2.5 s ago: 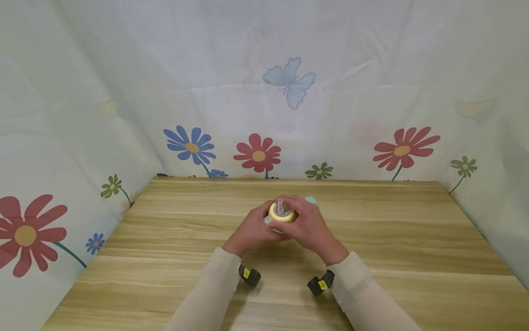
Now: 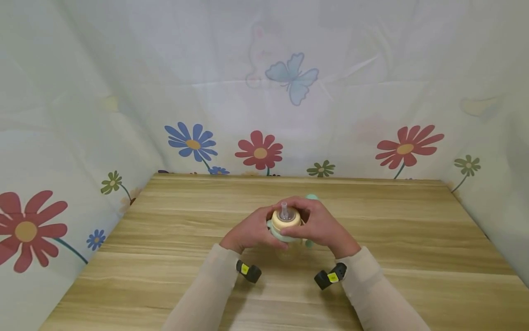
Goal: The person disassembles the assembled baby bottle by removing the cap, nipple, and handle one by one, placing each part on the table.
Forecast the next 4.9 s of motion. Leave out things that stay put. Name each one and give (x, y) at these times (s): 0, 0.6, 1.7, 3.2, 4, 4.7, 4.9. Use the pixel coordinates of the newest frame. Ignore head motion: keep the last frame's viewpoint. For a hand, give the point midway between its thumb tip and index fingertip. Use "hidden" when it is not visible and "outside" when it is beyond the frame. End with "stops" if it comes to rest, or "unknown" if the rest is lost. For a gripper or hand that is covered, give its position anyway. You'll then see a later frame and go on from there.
baby bottle with yellow collar and green handles: (285, 223) (284, 215) (286, 211) (285, 219) (286, 227) (287, 225) (288, 223)
left hand: (287, 227) (286, 216) (289, 212) (288, 221) (288, 234) (289, 230) (290, 229)
right hand: (273, 219) (272, 209) (272, 204) (269, 217) (272, 225) (273, 222) (273, 220)

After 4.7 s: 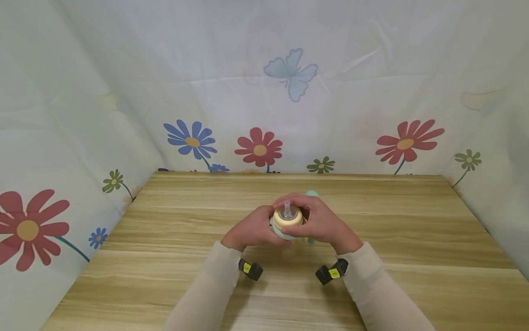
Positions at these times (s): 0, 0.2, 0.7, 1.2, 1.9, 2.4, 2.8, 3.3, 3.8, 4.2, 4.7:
baby bottle with yellow collar and green handles: (287, 222) (287, 220) (283, 209) (285, 206) (284, 205) (283, 208) (284, 209) (284, 213) (284, 215) (285, 213) (282, 207)
left hand: (289, 227) (289, 226) (286, 211) (286, 207) (285, 208) (284, 210) (286, 212) (287, 216) (287, 218) (288, 214) (283, 207)
right hand: (273, 219) (272, 217) (271, 203) (271, 199) (269, 200) (268, 202) (268, 206) (267, 212) (268, 213) (268, 210) (271, 202)

